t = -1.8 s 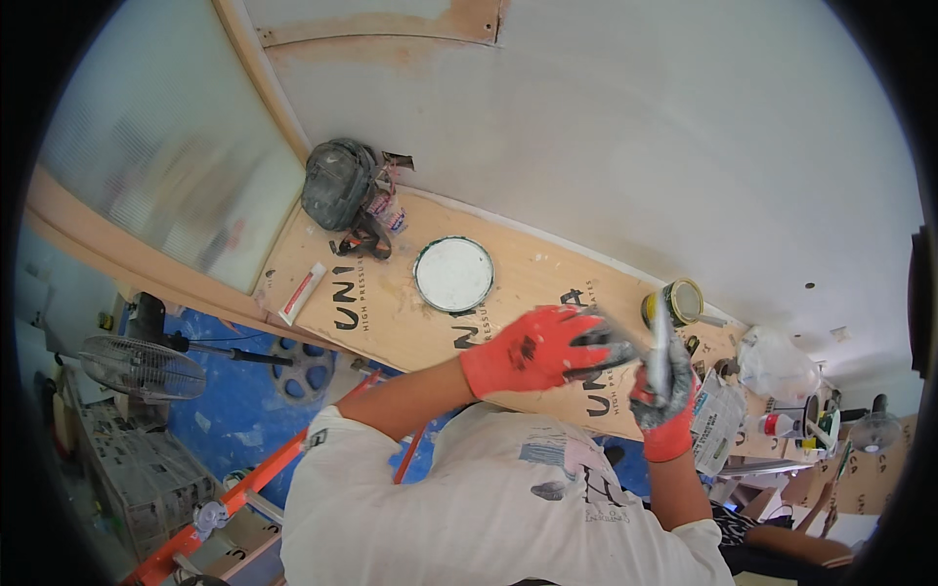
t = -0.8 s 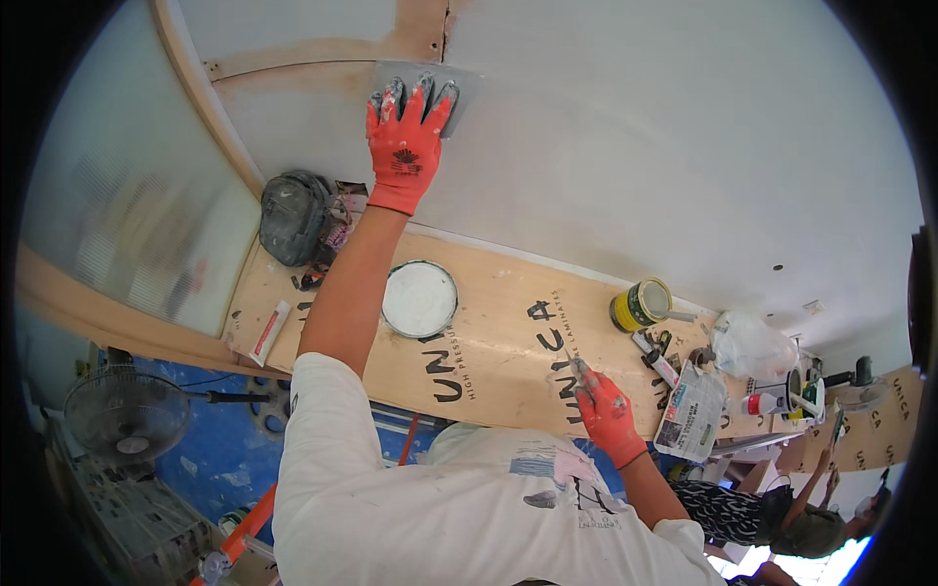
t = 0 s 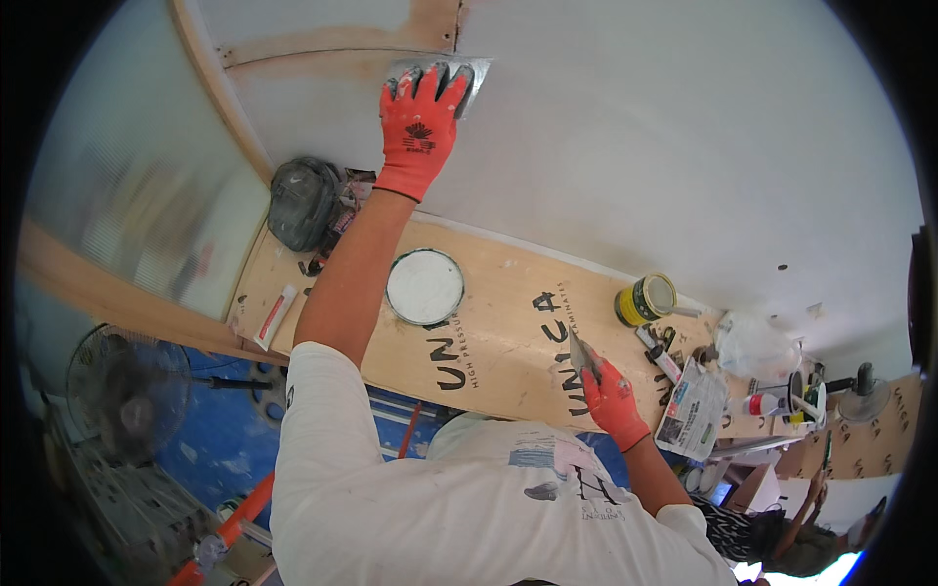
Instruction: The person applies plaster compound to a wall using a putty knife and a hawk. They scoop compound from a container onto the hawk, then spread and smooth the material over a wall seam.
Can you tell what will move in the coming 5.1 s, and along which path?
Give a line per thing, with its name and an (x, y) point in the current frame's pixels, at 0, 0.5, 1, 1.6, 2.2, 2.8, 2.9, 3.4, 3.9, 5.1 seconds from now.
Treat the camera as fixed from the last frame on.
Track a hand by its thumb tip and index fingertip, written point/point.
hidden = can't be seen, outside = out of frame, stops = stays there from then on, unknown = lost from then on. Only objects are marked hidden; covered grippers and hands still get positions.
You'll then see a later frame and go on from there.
flat metal putty scraper: (443, 82) (426, 132) (460, 122) (440, 132) (469, 145) (471, 155) (478, 173) (610, 323) (564, 344) (447, 22)
flat metal putty scraper: (583, 356) (583, 357) (582, 351) (593, 357) (599, 350) (608, 354) (608, 349) (628, 331) (615, 357) (599, 371)
left hand: (444, 113)/(463, 79) (437, 167)/(449, 129) (460, 159)/(481, 123) (450, 167)/(457, 130) (480, 180)/(478, 143) (478, 189)/(478, 149) (487, 205)/(484, 167) (585, 356)/(618, 329) (551, 322)/(565, 315) (485, 52)/(457, 40)
right hand: (586, 376)/(589, 353) (587, 375)/(590, 356) (587, 369)/(589, 349) (599, 369)/(599, 355) (605, 364)/(605, 349) (612, 367)/(614, 359) (611, 367)/(614, 355) (636, 325)/(613, 321) (616, 389)/(625, 350) (608, 395)/(605, 374)

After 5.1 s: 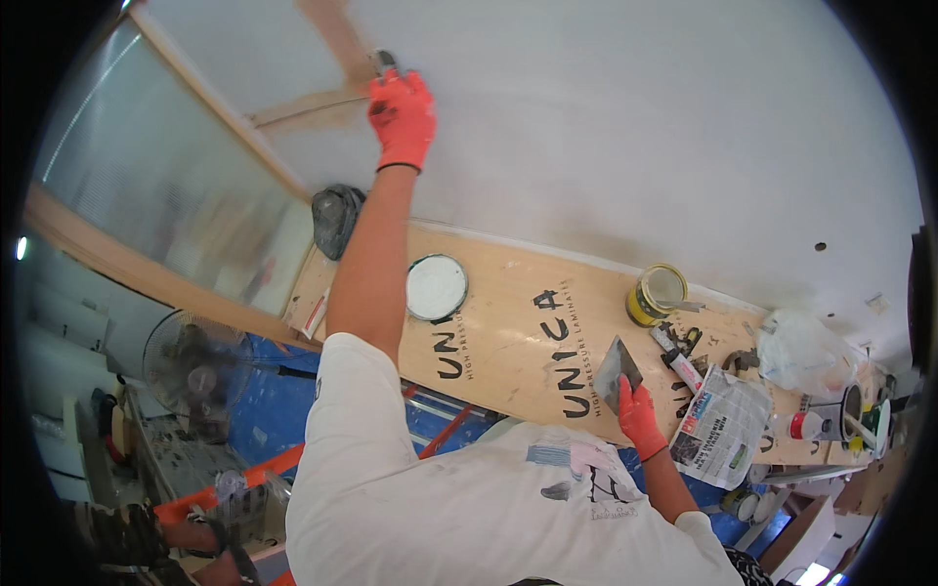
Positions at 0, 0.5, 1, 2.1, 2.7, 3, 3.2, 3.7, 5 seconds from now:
flat metal putty scraper: (385, 66) (394, 73) (533, 74) (413, 84) (691, 135) (726, 391) (700, 398) (388, 77) (651, 386)
flat metal putty scraper: (616, 374) (615, 373) (638, 375) (643, 389) (646, 384) (684, 417) (713, 377) (682, 353) (690, 398)
left hand: (421, 79)/(403, 75) (411, 84)/(397, 82) (559, 94)/(540, 92) (430, 92)/(423, 89) (690, 154)/(679, 134) (690, 402)/(735, 390) (644, 417)/(694, 416) (404, 85)/(384, 76) (665, 360)/(674, 352)
right hand: (623, 400)/(621, 376) (618, 391)/(624, 379) (640, 392)/(643, 384) (649, 410)/(656, 384) (652, 400)/(661, 378) (689, 411)/(697, 382) (703, 409)/(701, 388) (672, 376)/(697, 344) (693, 431)/(705, 401)

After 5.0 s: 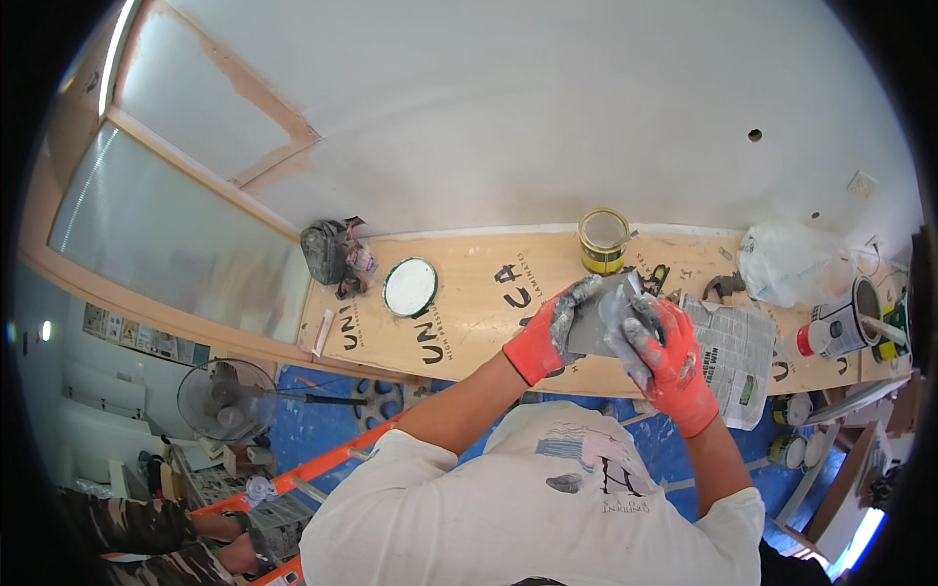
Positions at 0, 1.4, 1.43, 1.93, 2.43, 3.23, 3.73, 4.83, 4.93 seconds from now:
flat metal putty scraper: (591, 319) (379, 326) (380, 325) (380, 326) (384, 329) (382, 326) (393, 283) (311, 114) (311, 111)
flat metal putty scraper: (624, 318) (619, 78) (621, 76) (627, 81) (458, 76) (445, 85) (339, 321) (608, 350) (607, 351)
left hand: (594, 289)/(608, 281) (363, 314)/(364, 317) (363, 314)/(364, 317) (367, 314)/(364, 315) (369, 320)/(365, 318) (368, 317)/(368, 318) (379, 303)/(397, 291) (322, 113)/(318, 116) (323, 111)/(318, 117)
right hand: (646, 356)/(636, 316) (603, 99)/(621, 97) (603, 96)/(623, 94) (604, 99)/(620, 106) (445, 106)/(460, 97) (439, 113)/(449, 104) (365, 334)/(331, 312) (610, 371)/(612, 353) (612, 372)/(613, 352)

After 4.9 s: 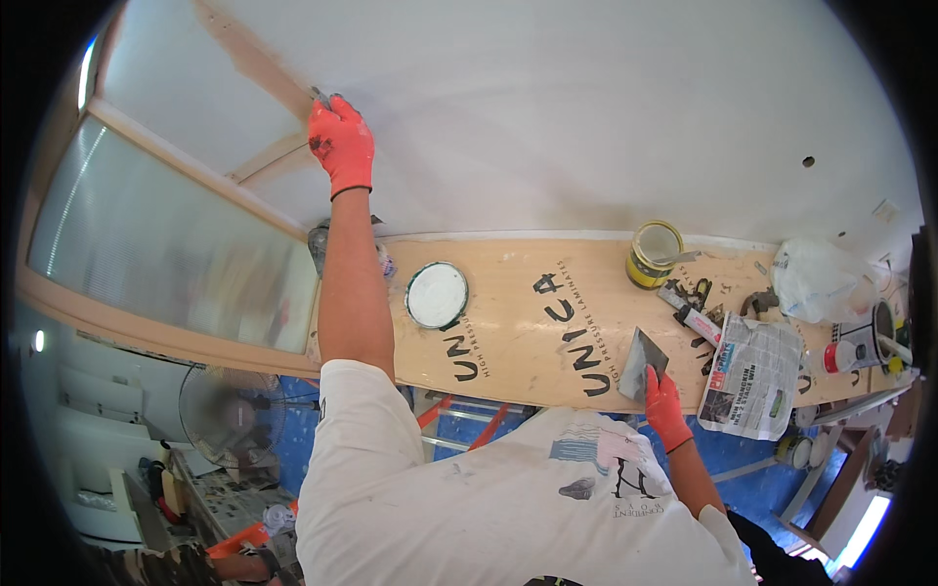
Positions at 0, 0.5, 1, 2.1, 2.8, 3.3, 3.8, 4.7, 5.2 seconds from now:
flat metal putty scraper: (322, 100) (402, 88) (330, 109) (344, 124) (490, 42) (750, 298) (467, 206) (339, 137) (362, 109)
flat metal putty scraper: (642, 365) (645, 362) (647, 364) (656, 358) (650, 360) (710, 344) (757, 306) (640, 354) (646, 354)
left hand: (337, 99)/(330, 107) (413, 96)/(402, 100) (347, 109)/(349, 115) (342, 126)/(334, 127) (512, 57)/(498, 56) (715, 327)/(747, 297) (455, 195)/(469, 182) (334, 138)/(326, 136) (381, 116)/(357, 117)
right hand: (647, 386)/(647, 365) (656, 379)/(653, 358) (658, 381)/(656, 357) (668, 375)/(667, 347) (662, 380)/(660, 352) (719, 361)/(719, 334) (737, 344)/(775, 306) (638, 378)/(642, 365) (645, 378)/(648, 367)

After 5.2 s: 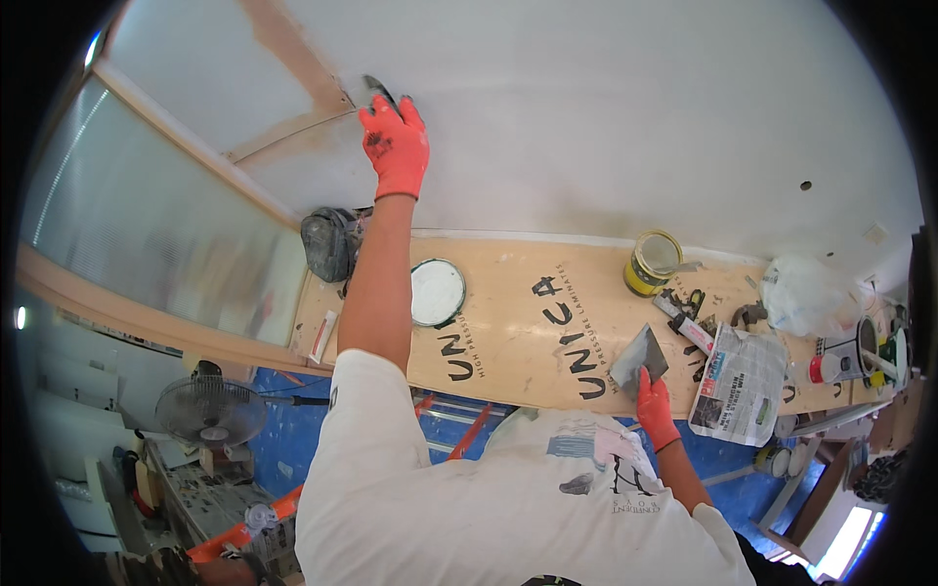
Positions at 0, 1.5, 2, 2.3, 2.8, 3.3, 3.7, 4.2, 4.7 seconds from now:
flat metal putty scraper: (381, 92) (492, 80) (345, 93) (387, 77) (547, 58) (646, 335) (342, 112) (410, 73) (646, 154)
flat metal putty scraper: (639, 360) (644, 355) (648, 357) (644, 356) (648, 348) (695, 334) (687, 332) (692, 331) (736, 326)
left hand: (401, 102)/(374, 101) (502, 100)/(486, 93) (360, 98)/(341, 93) (403, 86)/(385, 75) (557, 82)/(543, 62) (596, 371)/(636, 356) (353, 121)/(345, 113) (425, 85)/(406, 78) (650, 155)/(640, 144)
right hand: (637, 384)/(640, 374) (652, 379)/(650, 353) (657, 382)/(658, 354) (653, 378)/(654, 354) (652, 367)/(657, 349) (717, 349)/(699, 335) (664, 370)/(701, 336) (665, 371)/(700, 336) (727, 358)/(745, 333)

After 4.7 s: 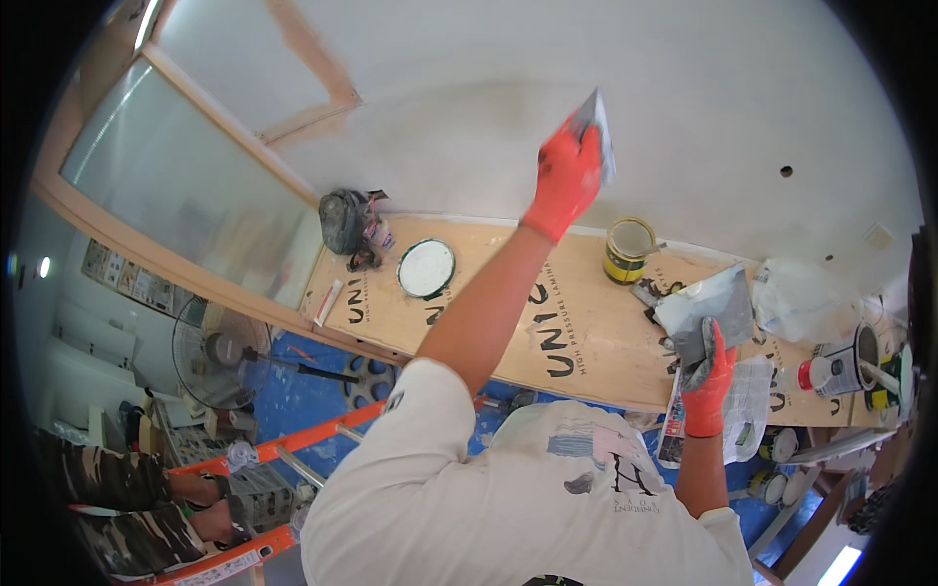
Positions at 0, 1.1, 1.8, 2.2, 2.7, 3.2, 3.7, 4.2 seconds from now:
flat metal putty scraper: (595, 135) (608, 337) (632, 312) (622, 280) (598, 269) (630, 279) (612, 307) (595, 322)
flat metal putty scraper: (705, 311) (666, 363) (679, 292) (665, 249) (630, 236) (662, 248) (643, 272) (627, 282)
left hand: (595, 134)/(592, 128) (586, 353)/(619, 346) (618, 261)/(642, 280) (620, 250)/(627, 250) (593, 243)/(598, 243) (626, 250)/(627, 248) (602, 284)/(603, 281) (577, 297)/(588, 298)
right hand: (695, 343)/(715, 318) (670, 378)/(667, 362) (663, 332)/(680, 314) (784, 234)/(795, 234) (854, 173)/(875, 193) (808, 129)/(844, 137) (781, 137)/(824, 133) (739, 132)/(774, 99)

